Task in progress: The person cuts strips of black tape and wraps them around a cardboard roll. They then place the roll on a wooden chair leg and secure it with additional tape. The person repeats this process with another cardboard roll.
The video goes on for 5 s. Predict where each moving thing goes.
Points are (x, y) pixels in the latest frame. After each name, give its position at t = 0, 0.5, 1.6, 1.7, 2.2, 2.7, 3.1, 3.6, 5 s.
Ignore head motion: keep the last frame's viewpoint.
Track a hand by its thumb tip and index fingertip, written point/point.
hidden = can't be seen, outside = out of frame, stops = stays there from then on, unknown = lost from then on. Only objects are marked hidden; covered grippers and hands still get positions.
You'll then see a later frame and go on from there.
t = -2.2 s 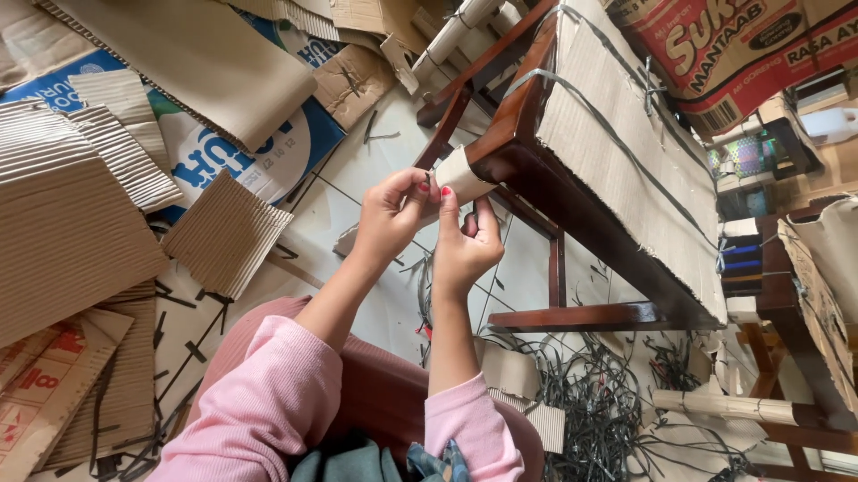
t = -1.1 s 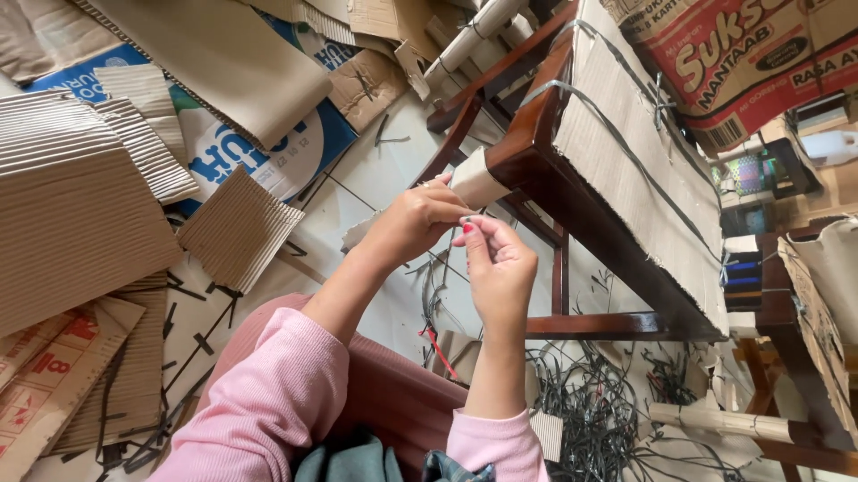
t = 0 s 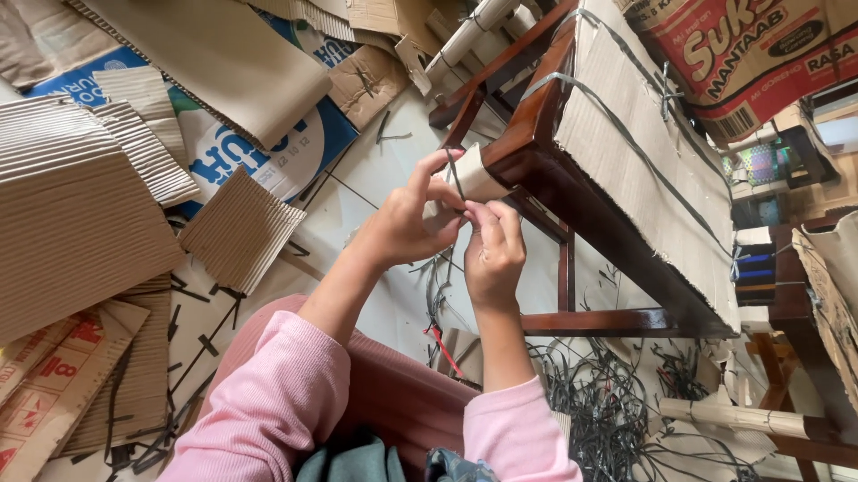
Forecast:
short black tape strip: (457, 181) (452, 193) (459, 194) (459, 194) (460, 193) (445, 200) (452, 199) (450, 200) (459, 187)
left hand: (459, 224)/(460, 158) (457, 220)/(456, 215) (440, 179)/(441, 181) (436, 174)/(439, 177) (434, 183)/(442, 192) (432, 160)/(439, 167) (434, 146)/(438, 150) (443, 183)/(449, 160) (445, 202)/(453, 166)
right hand: (472, 206)/(470, 201) (476, 212)/(463, 217) (488, 212)/(483, 214) (490, 214)/(484, 216) (480, 218)/(471, 223) (444, 232)/(435, 241) (471, 234)/(462, 248) (455, 234)/(449, 247) (449, 204)/(450, 204)

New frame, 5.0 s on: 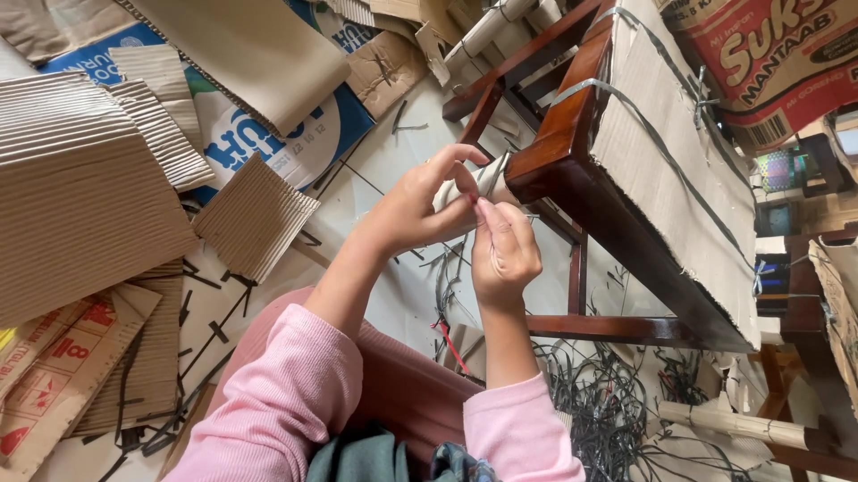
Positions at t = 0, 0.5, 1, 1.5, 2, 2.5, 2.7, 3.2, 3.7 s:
short black tape strip: (488, 185) (479, 185) (475, 183) (473, 189) (468, 198) (474, 202) (471, 210) (443, 200) (424, 194)
creased cardboard strip: (469, 351) (469, 351) (469, 351) (469, 351) (469, 351) (469, 351) (469, 351) (469, 351) (523, 365)
left hand: (473, 200)/(484, 163) (469, 201)/(470, 179) (469, 198)/(472, 203) (465, 173)/(474, 181) (458, 155)/(467, 167) (463, 213)/(464, 216) (452, 209)/(456, 209) (427, 195)/(427, 199) (411, 184)/(405, 193)
right hand: (477, 202)/(478, 202) (478, 200)/(478, 198) (469, 201)/(468, 201) (476, 213)/(476, 217) (469, 224)/(471, 229) (469, 270)/(471, 270) (525, 337)/(526, 333) (468, 368)/(474, 379) (426, 357)/(462, 346)

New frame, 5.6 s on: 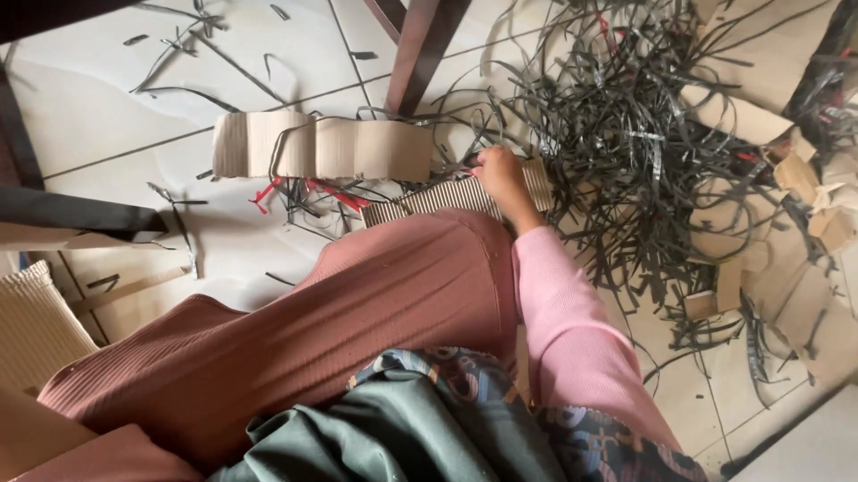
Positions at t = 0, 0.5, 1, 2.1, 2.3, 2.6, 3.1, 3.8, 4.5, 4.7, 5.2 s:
black-handled scissors: hidden (481, 153) (483, 186) (38, 277) (47, 273) (83, 289) (324, 219) (307, 189) (227, 268) (241, 252) (267, 223)
long black tape strip: hidden hidden hidden hidden hidden hidden (226, 122) (226, 122) (209, 182) (207, 194) (233, 197)
right hand: (473, 177)/(474, 168) (474, 181)/(479, 170) (473, 202)/(465, 212) outside/(76, 340) outside/(91, 336) (68, 393)/(126, 348) (304, 244)/(319, 250) (321, 218)/(331, 232) (201, 320)/(248, 327) (247, 291)/(260, 303) (256, 257)/(288, 273)

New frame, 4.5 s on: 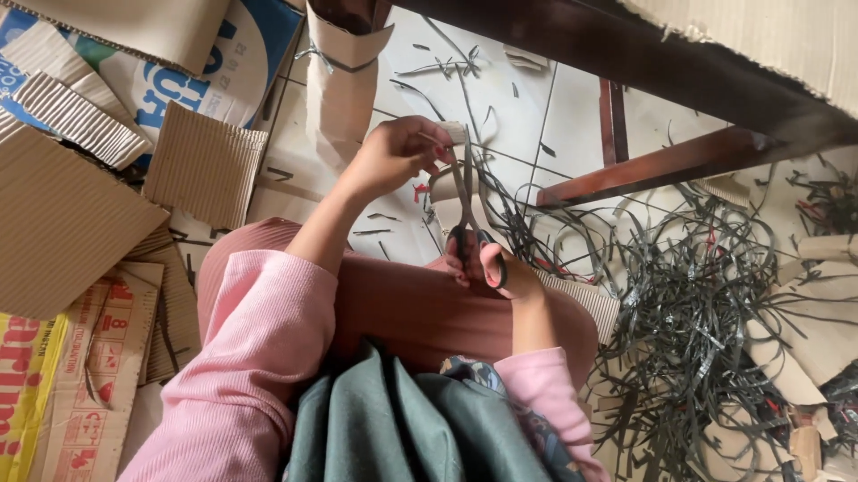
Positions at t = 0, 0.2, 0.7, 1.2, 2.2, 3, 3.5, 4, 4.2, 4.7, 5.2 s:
long black tape strip: (453, 158) (442, 164) (453, 176) (471, 167) (499, 165) (398, 106) (414, 87) (309, 71) (343, 96) (369, 142) (366, 126)
left hand: (434, 156)/(447, 141) (443, 159)/(434, 131) (438, 160)/(436, 136) (458, 158)/(467, 159) (368, 135)/(325, 94) (364, 134)/(317, 114) (296, 61)/(300, 64) (288, 57)/(296, 41) (285, 65)/(297, 66) (329, 132)/(341, 134) (339, 132)/(334, 136)
right hand: (470, 240)/(456, 266) (479, 242)/(447, 256) (476, 225)/(465, 250) (456, 221)/(466, 207) (498, 185)/(495, 182) (442, 127)/(440, 121) (429, 101)/(422, 97) (424, 93)/(420, 101) (407, 129)/(403, 125) (357, 164)/(355, 165) (340, 151)/(336, 153)

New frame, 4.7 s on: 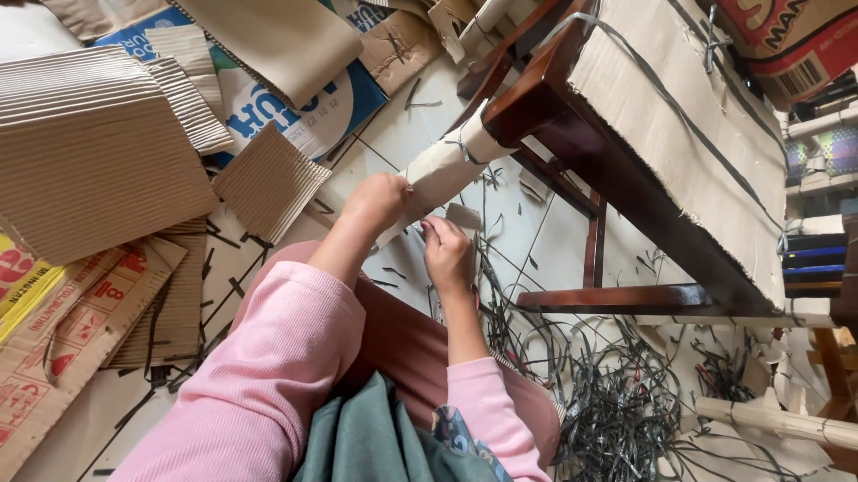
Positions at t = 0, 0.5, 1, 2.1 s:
left hand: (404, 190)/(408, 195) (416, 194)/(407, 195) (412, 188)/(413, 201) (408, 198)/(411, 174)
right hand: (426, 222)/(423, 223) (420, 208)/(414, 209) (426, 213)/(422, 214) (420, 194)/(416, 197)

